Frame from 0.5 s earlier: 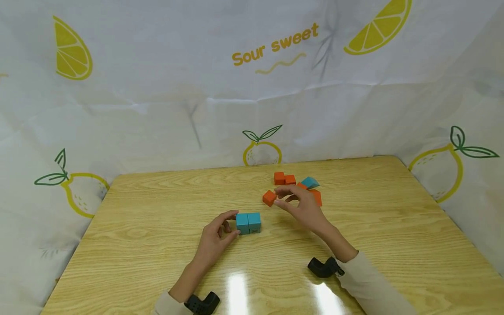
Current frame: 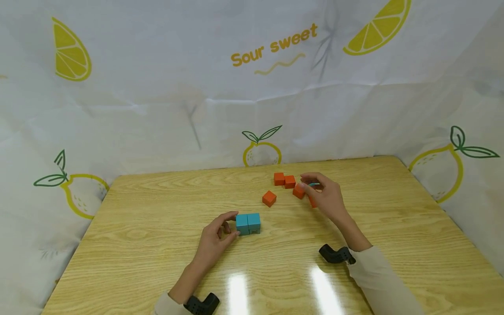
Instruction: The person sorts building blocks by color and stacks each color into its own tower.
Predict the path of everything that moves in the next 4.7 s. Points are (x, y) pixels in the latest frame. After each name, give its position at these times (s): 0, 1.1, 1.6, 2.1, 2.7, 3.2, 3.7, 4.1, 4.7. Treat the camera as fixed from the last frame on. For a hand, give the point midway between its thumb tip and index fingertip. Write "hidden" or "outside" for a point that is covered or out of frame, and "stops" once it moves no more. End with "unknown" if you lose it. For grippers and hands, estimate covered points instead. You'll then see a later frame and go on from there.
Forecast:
blue triangular block: (313, 185) (313, 185) (309, 182) (309, 184) (311, 184) (313, 181) (309, 177) (302, 177) (290, 181)
right hand: (307, 181) (323, 181) (318, 182) (318, 183) (321, 184) (324, 181) (320, 177) (312, 178) (301, 182)

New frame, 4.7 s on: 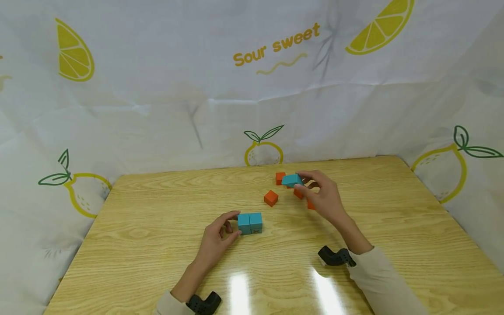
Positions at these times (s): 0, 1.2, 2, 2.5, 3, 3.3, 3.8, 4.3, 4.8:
blue triangular block: (292, 180) (270, 192) (251, 213) (250, 216) stops
right hand: (303, 182) (280, 194) (259, 213) (256, 218) stops

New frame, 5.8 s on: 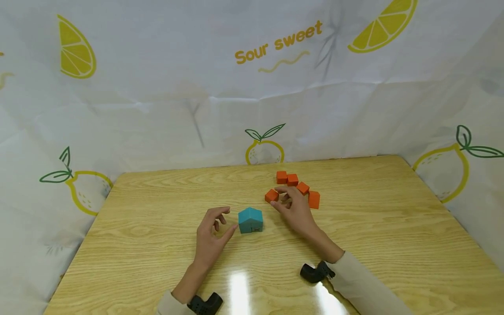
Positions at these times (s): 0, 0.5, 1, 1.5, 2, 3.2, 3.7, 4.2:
orange cube: (272, 196) (272, 196) (280, 200) (290, 200) (298, 203) (298, 219) stops
left hand: (239, 219) (244, 213) (267, 214) (303, 220) (299, 212) (298, 219) stops
right hand: (279, 197) (278, 197) (287, 200) (298, 201) (306, 202) (305, 219) (301, 222) (301, 221)

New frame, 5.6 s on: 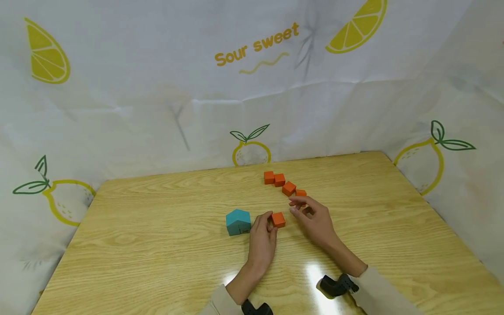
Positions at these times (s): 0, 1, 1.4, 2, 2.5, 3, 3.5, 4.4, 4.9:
orange cube: (289, 188) (289, 188) (288, 191) (285, 192) (287, 190) (290, 188) (294, 193) (289, 211) (289, 216)
right hand: (296, 206) (299, 187) (296, 188) (294, 192) (296, 190) (299, 189) (303, 195) (299, 212) (298, 216)

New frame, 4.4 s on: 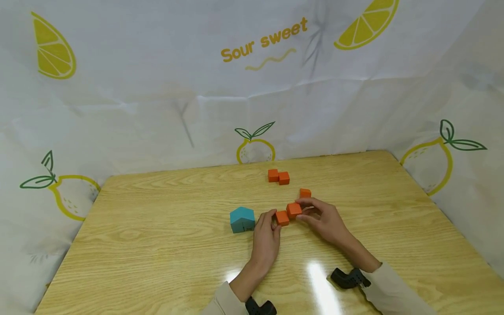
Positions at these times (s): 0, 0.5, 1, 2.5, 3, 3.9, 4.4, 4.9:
right hand: (304, 211) (303, 215) (302, 216) (302, 217) (303, 210) (301, 183) (295, 179) (293, 178)

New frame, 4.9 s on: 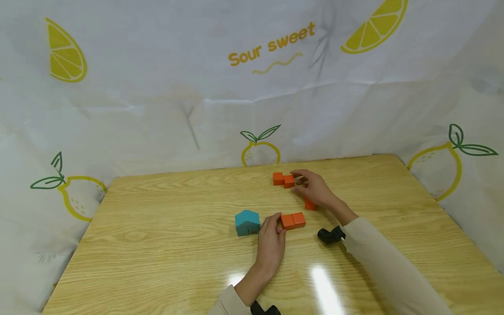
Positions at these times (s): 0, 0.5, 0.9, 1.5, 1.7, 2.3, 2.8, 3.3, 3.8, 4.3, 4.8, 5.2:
orange cube: (289, 181) (289, 181) (290, 182) (294, 183) (296, 187) (295, 202) (290, 212) (289, 216) stops
right hand: (298, 181) (297, 181) (299, 181) (304, 183) (305, 187) (305, 203) (300, 212) (298, 217) stops

